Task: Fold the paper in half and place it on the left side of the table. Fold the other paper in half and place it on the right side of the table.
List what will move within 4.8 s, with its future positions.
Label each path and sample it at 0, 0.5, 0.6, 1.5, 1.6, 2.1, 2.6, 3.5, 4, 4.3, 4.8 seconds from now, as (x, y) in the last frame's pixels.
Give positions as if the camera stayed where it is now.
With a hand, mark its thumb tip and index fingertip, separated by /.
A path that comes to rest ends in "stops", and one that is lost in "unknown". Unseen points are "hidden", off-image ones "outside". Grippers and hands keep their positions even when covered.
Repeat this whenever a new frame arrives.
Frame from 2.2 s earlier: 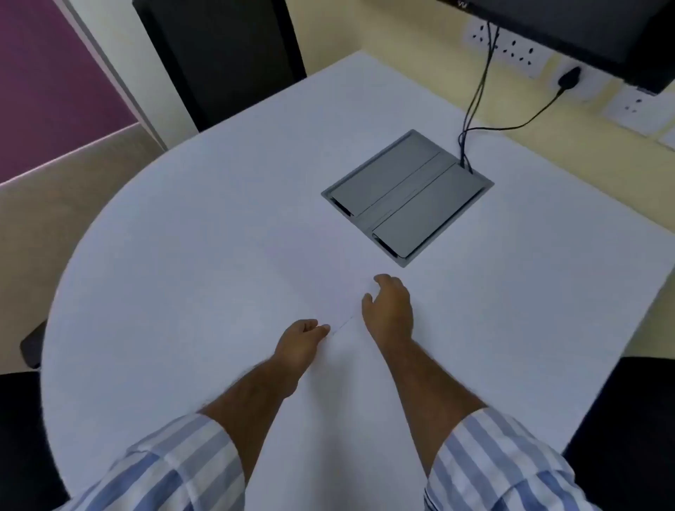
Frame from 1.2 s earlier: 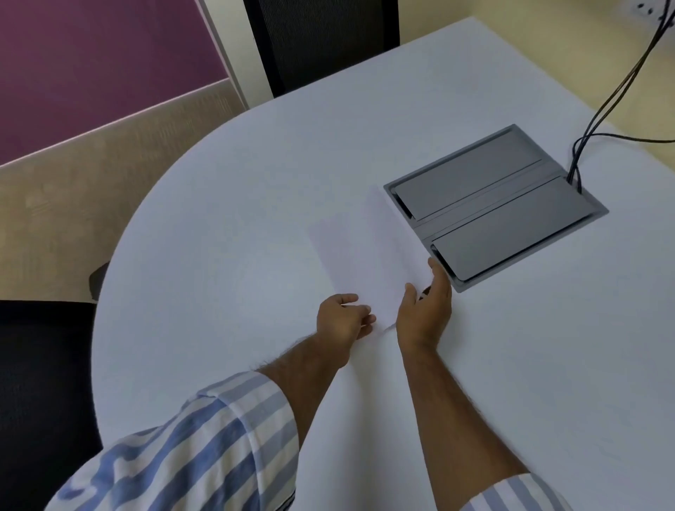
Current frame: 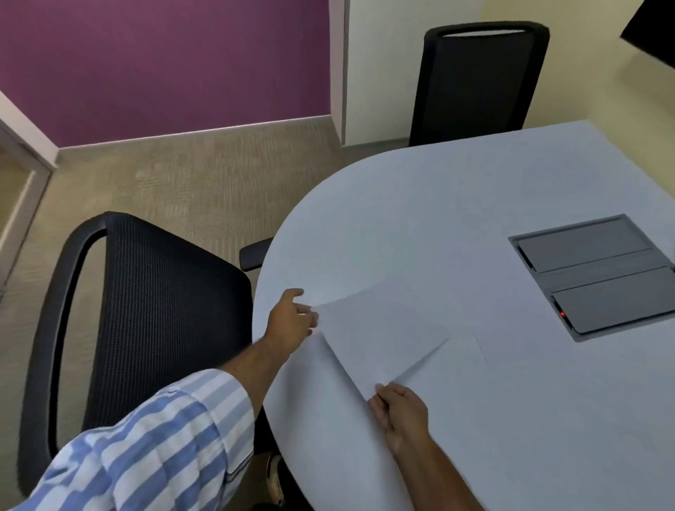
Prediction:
white paper sheet: (382, 332) (347, 325) (341, 322) stops
white paper sheet: (501, 300) (501, 300) (501, 300) (501, 300) (501, 300) (501, 300) (501, 300) (499, 298) (493, 294) (501, 293) (519, 297)
left hand: (317, 317)/(305, 295) (311, 363)/(309, 326) (306, 362)/(307, 322) (298, 356)/(292, 315) (297, 359)/(292, 316) (307, 355)/(298, 322) (418, 374)/(414, 357) (504, 362)/(481, 340) (511, 346)/(492, 338) (519, 345)/(479, 330) (525, 353)/(504, 321)
right hand: (373, 394)/(380, 394) (331, 380)/(332, 388) (342, 381)/(341, 390) (350, 387)/(373, 353) (351, 388)/(375, 352) (377, 414)/(409, 391) (518, 392)/(531, 384) (534, 342)/(562, 336) (543, 332)/(558, 324) (551, 325)/(585, 319) (569, 332)/(579, 315)

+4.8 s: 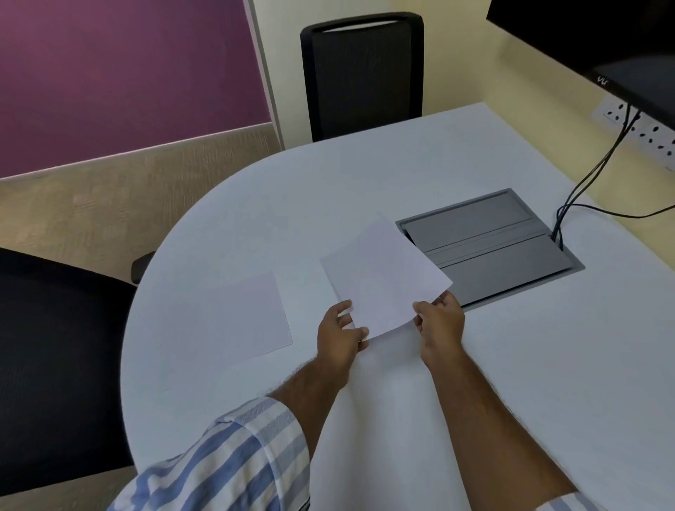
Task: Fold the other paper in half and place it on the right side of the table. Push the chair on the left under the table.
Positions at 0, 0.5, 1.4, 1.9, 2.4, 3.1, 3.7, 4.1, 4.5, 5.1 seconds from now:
white paper sheet: (384, 278) (387, 301) (473, 395) (552, 402) (553, 421) (544, 412) (536, 409) (542, 411) (545, 410) (540, 402)
left hand: (367, 332)/(352, 303) (340, 376)/(341, 325) (437, 483)/(431, 427) (561, 501)/(530, 438) (563, 498)/(530, 444) (539, 475)/(523, 435) (523, 461)/(505, 412) (533, 475)/(510, 419) (531, 480)/(502, 413) (484, 474)/(441, 421)
right hand: (414, 306)/(425, 288) (426, 344)/(436, 338) (577, 487)/(580, 473) (654, 465)/(657, 452) (643, 473)/(645, 465) (649, 480)/(651, 452) (593, 474)/(606, 446) (595, 474)/(614, 445) (599, 467)/(620, 444) (550, 437)/(563, 402)

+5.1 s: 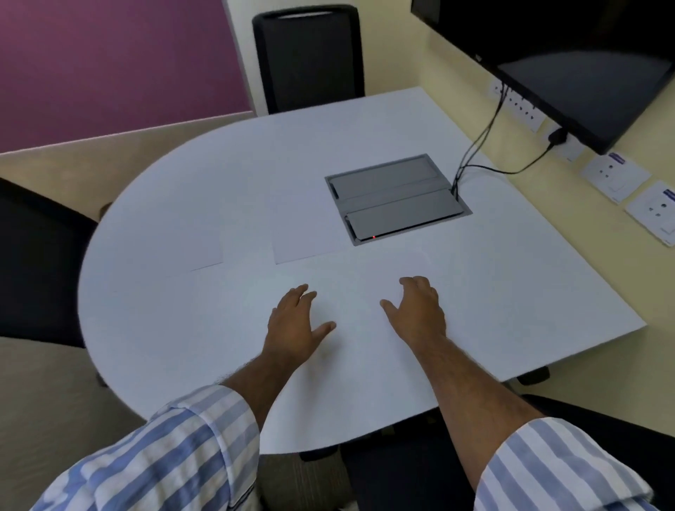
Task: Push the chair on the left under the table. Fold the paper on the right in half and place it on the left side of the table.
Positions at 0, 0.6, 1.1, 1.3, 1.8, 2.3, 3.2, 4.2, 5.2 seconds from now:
left hand: (327, 320)/(306, 291) (122, 349)/(112, 324) outside outside outside outside (50, 98)/(72, 74) (180, 96)/(214, 92) (272, 170)/(300, 168)
right hand: (381, 300)/(400, 281) (176, 330)/(205, 298) outside outside outside outside (76, 118)/(118, 124) (176, 118)/(187, 141) (262, 185)/(265, 207)

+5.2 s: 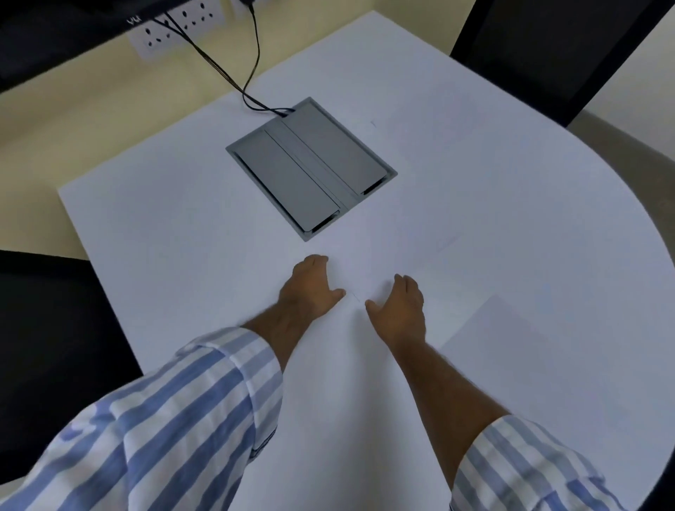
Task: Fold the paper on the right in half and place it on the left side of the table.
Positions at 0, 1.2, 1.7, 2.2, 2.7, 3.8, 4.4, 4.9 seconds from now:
white paper sheet: (395, 238) (392, 242) (355, 240) (261, 261) (207, 267) (204, 275) (203, 271) (198, 267)
left hand: (345, 288)/(322, 255) (354, 260)/(323, 227) (316, 259)/(278, 212) (192, 283)/(169, 255) (151, 322)/(134, 293) (163, 328)/(145, 289) (165, 325)/(144, 285) (162, 324)/(141, 285)
right hand: (369, 299)/(403, 276) (365, 290)/(416, 273) (363, 278)/(357, 288) (288, 283)/(295, 292) (225, 290)/(227, 296) (222, 299)/(245, 276) (219, 291)/(242, 267) (217, 292)/(245, 266)

